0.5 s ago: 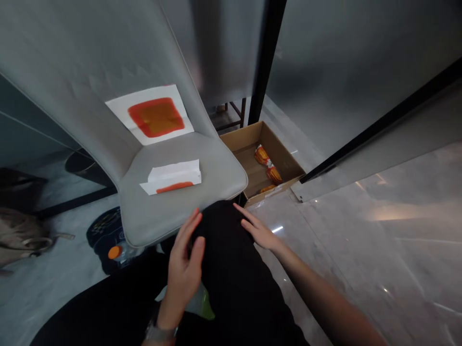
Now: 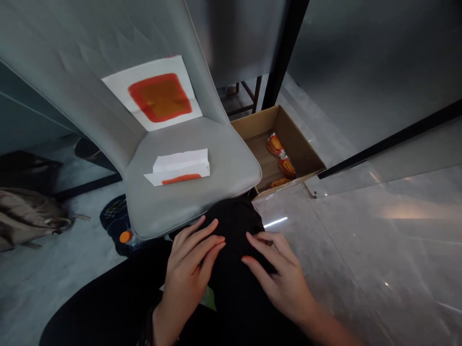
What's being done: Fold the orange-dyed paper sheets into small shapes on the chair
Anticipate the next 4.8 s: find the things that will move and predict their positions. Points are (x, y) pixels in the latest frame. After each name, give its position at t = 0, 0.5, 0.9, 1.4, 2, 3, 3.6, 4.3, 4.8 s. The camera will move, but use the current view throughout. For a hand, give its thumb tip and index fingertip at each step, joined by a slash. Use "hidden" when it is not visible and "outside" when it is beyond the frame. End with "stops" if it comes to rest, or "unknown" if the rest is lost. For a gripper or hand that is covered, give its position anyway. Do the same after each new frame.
left hand: (216, 244)/(225, 237) (200, 267)/(205, 264) (203, 267)/(207, 266) (204, 266)/(206, 265) (206, 263)/(207, 263) (206, 263)/(207, 263) (206, 261)/(209, 261) (219, 262)/(222, 260) (228, 268)/(234, 267)
right hand: (249, 255)/(247, 233) (231, 324)/(221, 278) (258, 224)/(250, 210) (218, 256)/(210, 208) (220, 234)/(212, 208) (225, 247)/(216, 209) (212, 239)/(215, 205) (230, 249)/(215, 211) (235, 225)/(224, 206)

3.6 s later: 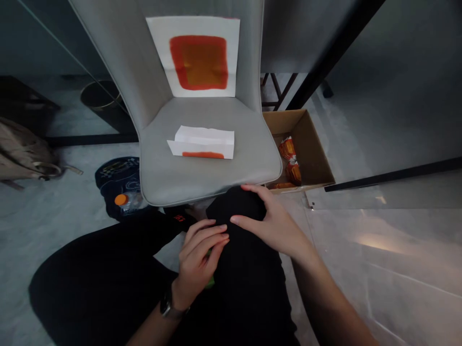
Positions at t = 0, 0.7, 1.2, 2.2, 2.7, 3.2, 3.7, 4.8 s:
left hand: (222, 237)/(228, 238) (238, 241)/(244, 239) (247, 248)/(256, 248) (244, 238)/(241, 220) (257, 242)/(240, 202) stops
right hand: (237, 217)/(242, 185) (255, 230)/(243, 191) (264, 209)/(252, 189) (251, 217)/(252, 184) (257, 214)/(255, 186) (259, 222)/(253, 188) (249, 233)/(250, 188) (253, 198)/(260, 184)

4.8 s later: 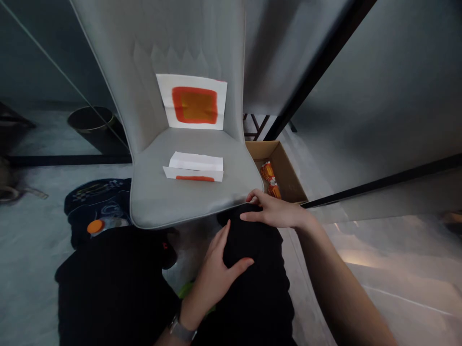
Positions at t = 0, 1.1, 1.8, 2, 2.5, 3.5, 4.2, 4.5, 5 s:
folded white paper sheet with orange dye: (195, 167) (198, 167) (195, 166) (197, 166) (197, 166) (201, 169) (210, 178) (210, 180) (203, 191)
left hand: (248, 256)/(231, 220) (183, 175)/(183, 176) (197, 182)/(196, 168) (201, 194)/(196, 176) (200, 195)/(196, 175) (201, 180)/(198, 168) (203, 184)/(209, 169) (203, 181)/(197, 160) (193, 195)/(188, 170)
right hand: (243, 216)/(247, 204) (267, 179)/(267, 179) (208, 177)/(203, 174) (209, 179)/(204, 175) (194, 199)/(199, 177) (226, 153)/(225, 155) (230, 149)/(230, 152) (209, 155)/(214, 153) (207, 172)/(212, 164)

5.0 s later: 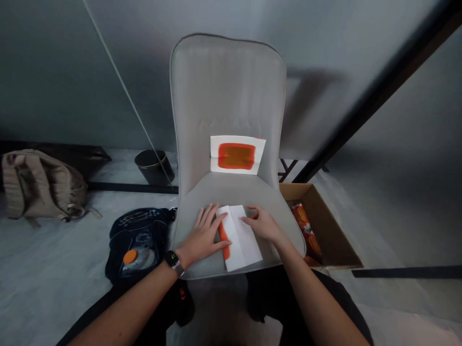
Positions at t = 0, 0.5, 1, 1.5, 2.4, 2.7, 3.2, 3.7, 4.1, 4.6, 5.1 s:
left hand: (230, 242)/(227, 215) (232, 242)/(234, 224) (231, 232)/(234, 220) unknown
right hand: (244, 217)/(248, 208) (242, 216)/(243, 207) (247, 209)/(244, 210) (246, 208)/(244, 208) (239, 221)/(234, 209) (240, 225)/(231, 215) (242, 229)/(230, 218) (240, 230)/(229, 220) (246, 229)/(239, 221) (254, 228)/(250, 225) (268, 279)/(256, 247)

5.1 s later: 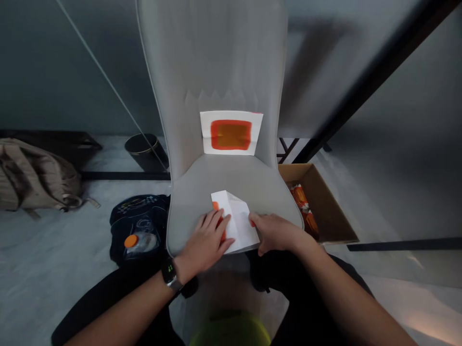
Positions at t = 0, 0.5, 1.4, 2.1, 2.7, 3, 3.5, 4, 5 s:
folded white paper sheet with orange dye: (235, 222) (232, 212) (230, 211) (231, 210) (229, 207) (229, 207) (230, 210) (231, 209) (232, 206)
left hand: (234, 240)/(231, 218) (233, 229)/(232, 205) (230, 234)/(231, 222) (232, 240)/(236, 219) (237, 238)/(235, 223) (236, 241)/(240, 231) (230, 242)/(235, 231) (231, 243)/(237, 232) (231, 237)/(241, 222)
right hand: (263, 258)/(252, 228) (256, 235)/(250, 224) (242, 220)/(239, 217) (250, 229)/(250, 228) (238, 222)/(235, 222) (239, 222)/(235, 217) (243, 241)/(234, 228) (245, 242)/(235, 228) (243, 258)/(234, 237)

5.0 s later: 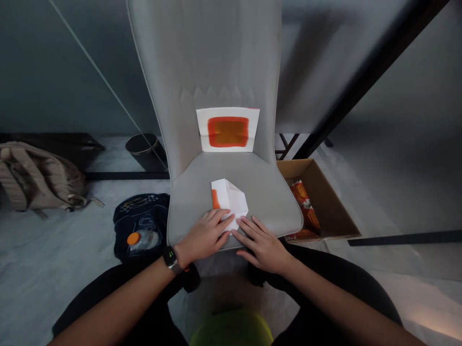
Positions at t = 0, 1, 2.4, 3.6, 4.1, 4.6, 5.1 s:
folded white paper sheet with orange dye: (229, 203) (228, 206) (227, 203) (227, 204) (229, 201) (230, 189) (230, 197)
left hand: (228, 232)/(238, 218) (225, 219)/(231, 212) (216, 203)/(226, 199) (223, 190)/(230, 185) (224, 193)/(230, 188) (202, 181)/(202, 181) (216, 180)/(218, 179)
right hand: (240, 253)/(232, 232) (242, 215)/(239, 209) (238, 188)/(232, 187) (238, 194)/(233, 195) (243, 186)/(240, 187) (246, 201)/(251, 194) (233, 180)/(236, 174)

